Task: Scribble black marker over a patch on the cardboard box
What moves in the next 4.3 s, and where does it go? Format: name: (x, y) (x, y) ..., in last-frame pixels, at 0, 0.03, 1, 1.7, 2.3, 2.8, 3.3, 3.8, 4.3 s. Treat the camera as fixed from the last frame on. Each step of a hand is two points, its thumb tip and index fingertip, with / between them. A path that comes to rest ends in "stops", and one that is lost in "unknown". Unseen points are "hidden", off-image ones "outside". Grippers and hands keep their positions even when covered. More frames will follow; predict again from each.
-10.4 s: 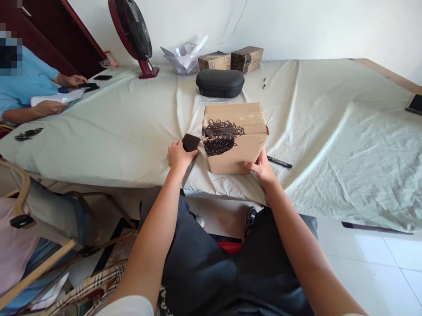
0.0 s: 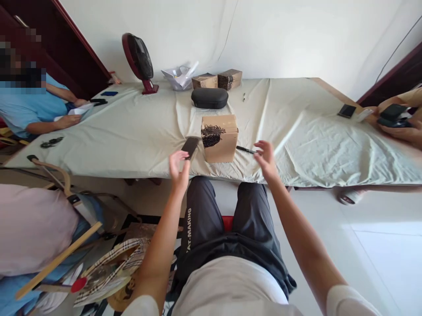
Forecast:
cardboard box with scribbled corner: (220, 139) (220, 139) (228, 138) stops
left hand: (193, 158)/(187, 148) (193, 158)/(187, 148) (216, 153)/(212, 143) (219, 153)/(207, 139) (205, 149)/(207, 139) (194, 146)/(205, 140) (201, 146)/(204, 138) stops
right hand: (243, 155)/(248, 140) (243, 155)/(248, 140) (239, 153)/(239, 143) (246, 146)/(243, 140) stops

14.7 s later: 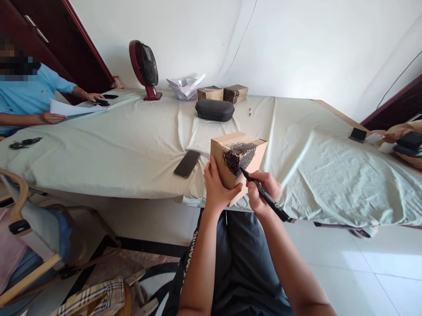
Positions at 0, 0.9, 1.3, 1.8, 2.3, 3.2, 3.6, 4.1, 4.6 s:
cardboard box with scribbled corner: (238, 163) (240, 161) (238, 160) (238, 160) (236, 159) (224, 157) (223, 158) (224, 158) (221, 159)
black marker: (265, 195) (286, 169) (287, 154) (289, 176) (259, 200) (270, 179) (259, 170) (250, 166) (263, 175)
left hand: (243, 184)/(212, 155) (240, 186)/(219, 157) (238, 186)/(217, 157) (238, 185)/(215, 157) (238, 183)/(213, 157) (227, 182)/(200, 160) (226, 183)/(198, 161) (224, 185)/(199, 163) (223, 186)/(201, 165)
right hand: (250, 181)/(248, 179) (259, 160)/(259, 163) (266, 152)/(267, 156) (270, 166)/(268, 167) (241, 183)/(240, 181) (267, 173)/(271, 169) (262, 173)/(258, 170) (247, 167)/(246, 162) (247, 161)/(246, 161)

